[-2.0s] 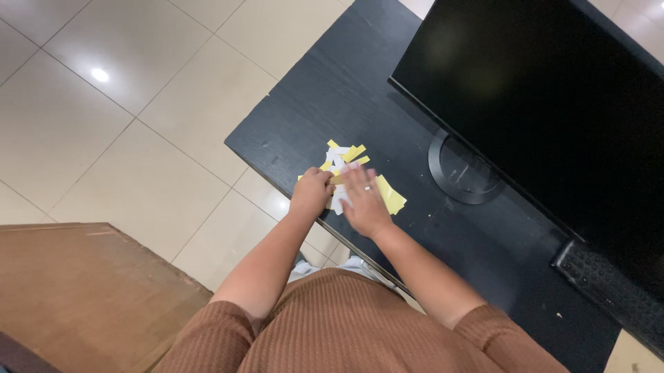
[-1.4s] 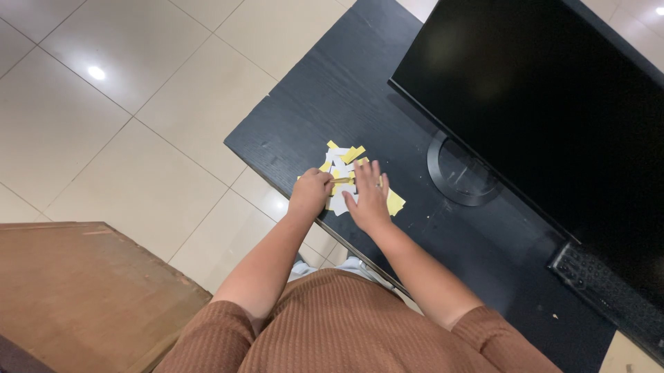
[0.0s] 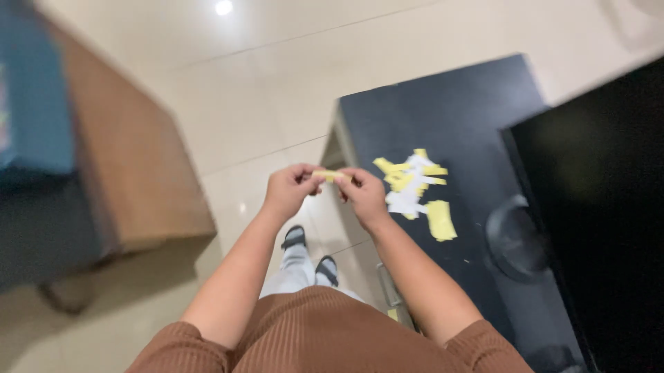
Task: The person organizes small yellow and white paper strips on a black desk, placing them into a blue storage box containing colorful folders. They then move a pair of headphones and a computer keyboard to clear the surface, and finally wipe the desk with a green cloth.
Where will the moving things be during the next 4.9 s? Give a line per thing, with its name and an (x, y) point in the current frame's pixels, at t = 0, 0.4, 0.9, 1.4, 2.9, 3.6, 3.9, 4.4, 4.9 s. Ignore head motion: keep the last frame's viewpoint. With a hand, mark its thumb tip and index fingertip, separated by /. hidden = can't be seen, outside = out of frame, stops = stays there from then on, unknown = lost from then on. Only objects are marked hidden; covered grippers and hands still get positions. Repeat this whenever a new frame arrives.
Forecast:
small stack of yellow paper strips: (329, 175) (203, 225) outside outside outside outside stops
left hand: (320, 179)/(321, 172) (200, 225)/(205, 219) (11, 234)/(21, 225) outside outside outside outside outside outside
right hand: (338, 179)/(335, 176) (218, 221)/(219, 219) (31, 227)/(37, 224) outside outside outside outside outside outside

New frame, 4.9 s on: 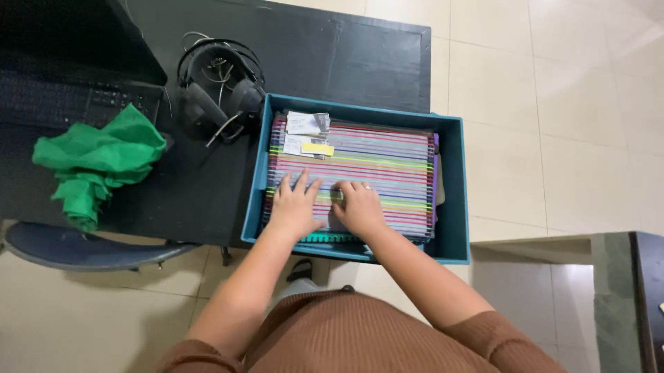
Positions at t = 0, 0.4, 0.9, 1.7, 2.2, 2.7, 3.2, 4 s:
left hand: (322, 225)/(320, 179) (328, 208)/(323, 176) (465, 247)/(490, 218) (644, 360)/outside (652, 320)/outside outside (663, 350)/outside outside
right hand: (336, 205)/(337, 188) (339, 197)/(341, 184) (491, 250)/(519, 231) outside outside outside outside outside

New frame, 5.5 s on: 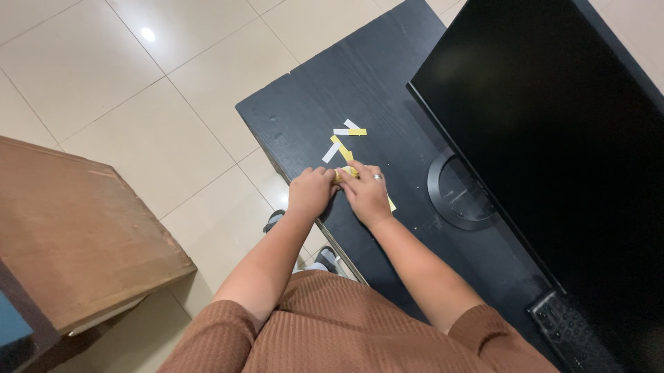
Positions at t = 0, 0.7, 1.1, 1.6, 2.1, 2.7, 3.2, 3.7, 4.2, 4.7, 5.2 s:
right hand: (343, 185)/(338, 171) (362, 182)/(360, 171) (350, 190)/(353, 159) (349, 186)/(344, 175) (342, 189)/(334, 164) (360, 182)/(360, 153) (356, 193)/(343, 169) (353, 177)/(350, 174) (344, 178)/(342, 175) (347, 178)/(342, 172) (348, 191)/(345, 165)

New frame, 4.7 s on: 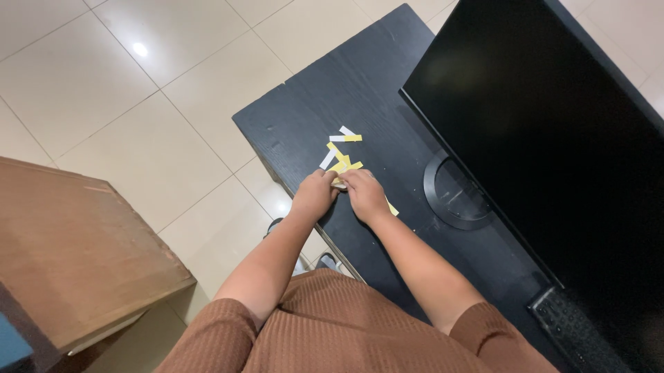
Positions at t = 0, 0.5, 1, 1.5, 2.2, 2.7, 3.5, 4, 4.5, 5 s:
bundle of white and yellow paper strips: (338, 182) (344, 183) (348, 183) (348, 182) (344, 184) (340, 189) outside outside outside outside
left hand: (338, 189)/(335, 177) (339, 188)/(338, 181) (337, 186)/(337, 179) (338, 186)/(337, 182) (338, 189)/(338, 182) (333, 196)/(334, 188) (40, 320)/(35, 302) outside outside outside
right hand: (346, 183)/(342, 177) (348, 195)/(344, 170) (346, 195)/(371, 163) (361, 191)/(380, 162) (348, 189)/(347, 180) (349, 194)/(346, 186) (66, 295)/(63, 288) outside outside outside

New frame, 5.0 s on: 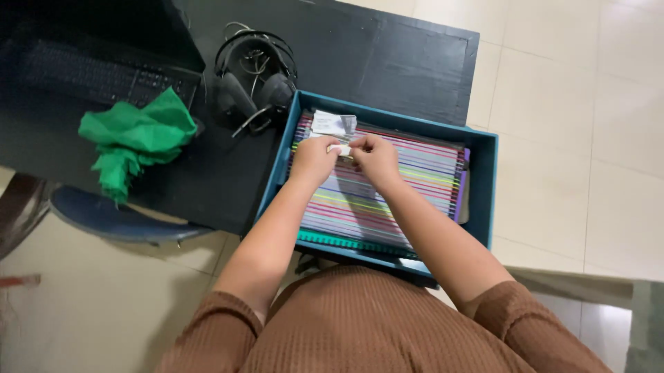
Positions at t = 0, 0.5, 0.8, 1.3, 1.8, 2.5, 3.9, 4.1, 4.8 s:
left hand: (339, 149)/(337, 142) (338, 145)/(331, 139) (334, 148)/(328, 136) (332, 156)/(330, 141) (331, 157)/(326, 151) (392, 209)/(402, 173) outside outside outside
right hand: (352, 150)/(351, 147) (352, 145)/(358, 140) (352, 152)/(361, 146) (345, 160)/(353, 141) (345, 161)/(350, 154) (400, 210)/(429, 171) outside outside outside

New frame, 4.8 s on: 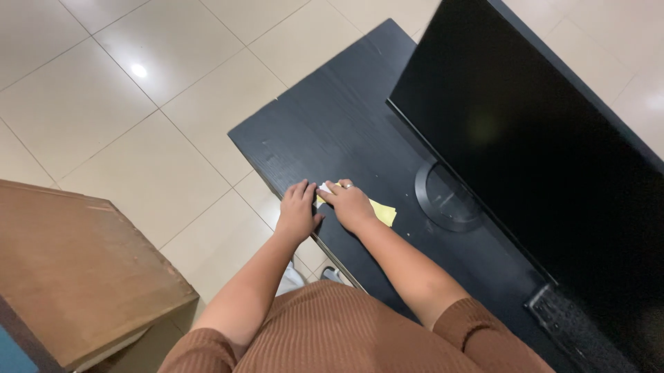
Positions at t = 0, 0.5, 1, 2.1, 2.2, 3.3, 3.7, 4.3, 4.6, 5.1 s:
bunch of loose yellow and white paper strips: (325, 192) (336, 206) (335, 206) (332, 206) (330, 207) (353, 210) (353, 212) (352, 208) (347, 209) (341, 204)
left hand: (320, 218)/(313, 184) (329, 220)/(331, 195) (328, 214)/(332, 193) (329, 218)/(323, 204) (329, 210)/(324, 203) (338, 210)/(335, 209) (339, 211)/(338, 210) (346, 215)/(341, 197) (337, 207)/(339, 204) (335, 200)/(332, 198)
right hand: (335, 200)/(319, 189) (341, 213)/(333, 187) (341, 212)/(338, 191) (339, 204)/(337, 199) (338, 201)/(337, 201) (354, 218)/(353, 200) (359, 213)/(360, 208) (353, 210)/(359, 200) (351, 211)/(348, 202) (346, 201)/(349, 199)

